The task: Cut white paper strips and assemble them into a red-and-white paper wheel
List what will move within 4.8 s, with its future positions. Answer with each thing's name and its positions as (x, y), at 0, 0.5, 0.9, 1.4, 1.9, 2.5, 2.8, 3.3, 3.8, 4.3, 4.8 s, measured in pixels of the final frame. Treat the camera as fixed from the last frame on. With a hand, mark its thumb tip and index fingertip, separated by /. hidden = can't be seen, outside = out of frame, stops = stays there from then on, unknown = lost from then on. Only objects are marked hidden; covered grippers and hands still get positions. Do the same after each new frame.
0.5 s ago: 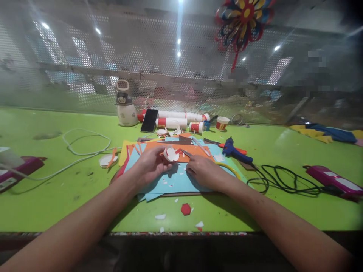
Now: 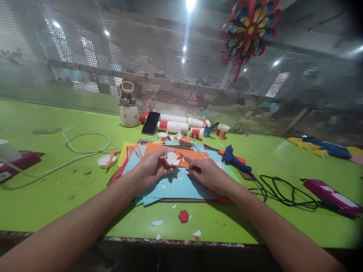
blue hot glue gun: (231, 158) (231, 158) (228, 155) (237, 147) (205, 152) (200, 155) stops
right hand: (193, 170)/(188, 173) (224, 140)/(221, 142) (230, 158)/(231, 155) (232, 152)/(233, 150) (205, 160)/(206, 170) (200, 161)/(204, 174) (200, 161)/(205, 174) (199, 159)/(204, 172) (199, 159)/(203, 172) (198, 160)/(204, 174) (200, 158)/(204, 170)

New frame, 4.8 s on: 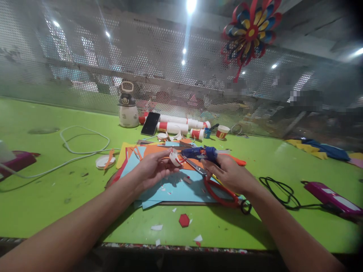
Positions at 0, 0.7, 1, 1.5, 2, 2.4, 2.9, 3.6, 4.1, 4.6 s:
red-and-white paper cup wheel: (175, 158) (176, 158) (175, 157) (175, 158) (173, 156) (170, 151) (172, 154) (176, 158) stops
blue hot glue gun: (202, 154) (202, 156) (204, 155) (232, 142) (222, 153) (225, 156) stops
left hand: (173, 152)/(179, 155) (173, 152)/(179, 154) (173, 152)/(178, 152) (172, 152)/(176, 151) (170, 148)/(175, 150) (168, 145)/(172, 147) (170, 147)/(174, 149) (174, 151)/(177, 153) stops
right hand: (202, 160)/(205, 172) (201, 162)/(206, 172) (203, 161)/(205, 169) (228, 147)/(231, 146) (226, 154)/(226, 150) (195, 168)/(196, 172) (193, 179)/(194, 186) (196, 177)/(191, 179) (196, 178)/(193, 180) (194, 178)/(188, 179)

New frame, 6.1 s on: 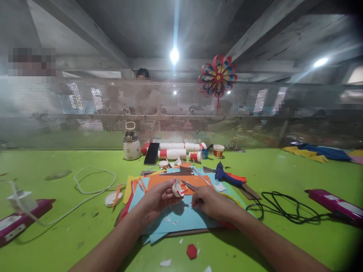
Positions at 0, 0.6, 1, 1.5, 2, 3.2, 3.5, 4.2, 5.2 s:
red-and-white paper cup wheel: (178, 189) (179, 191) (181, 192) (182, 193) (182, 192) (182, 192) (182, 192) (187, 199) (187, 201)
small red-and-white paper strip: hidden (191, 205) (190, 206) (191, 206) (190, 203) (191, 199) (198, 188) (192, 192) (191, 194)
left hand: (175, 180)/(181, 184) (178, 184)/(182, 186) (179, 185)/(182, 188) (181, 187)/(187, 189) (179, 184)/(185, 187) (180, 185)/(185, 187) (179, 185)/(185, 186) (185, 189)/(192, 191) (185, 190)/(192, 194)
right hand: (198, 205)/(193, 209) (195, 208)/(197, 207) (191, 212)/(199, 208) (192, 208)/(201, 208) (191, 205)/(197, 207) (197, 202)/(191, 208) (200, 190)/(197, 192) (196, 192)/(197, 196) (197, 194)/(199, 199)

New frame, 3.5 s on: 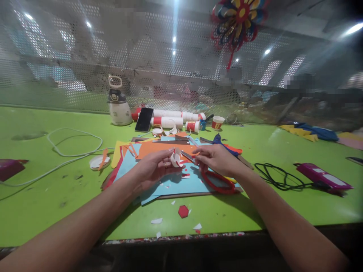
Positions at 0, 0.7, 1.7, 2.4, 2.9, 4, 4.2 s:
red-and-white paper cup wheel: (176, 159) (182, 166) stops
small red-and-white paper strip: (194, 156) (188, 159) (187, 161) (187, 162) (188, 160) stops
left hand: (174, 151)/(181, 153) (181, 156)/(188, 158) (181, 157)/(188, 161) (181, 158)/(187, 164) (180, 156)/(187, 159) stops
right hand: (197, 157)/(193, 160) (192, 159)/(193, 163) (192, 161)/(195, 166) (192, 162)/(195, 167) (192, 151)/(193, 158) (192, 154)/(190, 158) (191, 158)/(189, 158)

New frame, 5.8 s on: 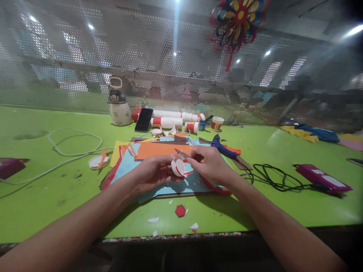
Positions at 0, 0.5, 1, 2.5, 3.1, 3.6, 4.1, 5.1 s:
left hand: (177, 158)/(185, 160) (177, 158)/(186, 159) (177, 159)/(186, 160) (177, 157)/(186, 160) (176, 158)/(183, 160) (177, 156)/(183, 160) (176, 156)/(184, 160) (174, 150)/(186, 156)

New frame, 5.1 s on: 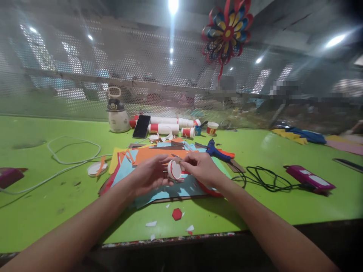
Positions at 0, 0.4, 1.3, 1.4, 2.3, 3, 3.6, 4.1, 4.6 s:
red-and-white paper cup wheel: (175, 170) (178, 164) (171, 156) (170, 157) (168, 155) (171, 157) stops
blue hot glue gun: (214, 150) (214, 150) (212, 149) (212, 149) (198, 156) (197, 153) stops
left hand: (170, 156)/(181, 161) (174, 165)/(180, 155) (166, 154)/(171, 153) (165, 153)/(170, 152) (165, 153)/(170, 151) (166, 154)/(172, 155) stops
right hand: (183, 163)/(183, 170) (183, 159)/(185, 168) (214, 150)/(216, 146) (215, 148)/(217, 144) (202, 163)/(206, 172) (199, 161)/(204, 170) stops

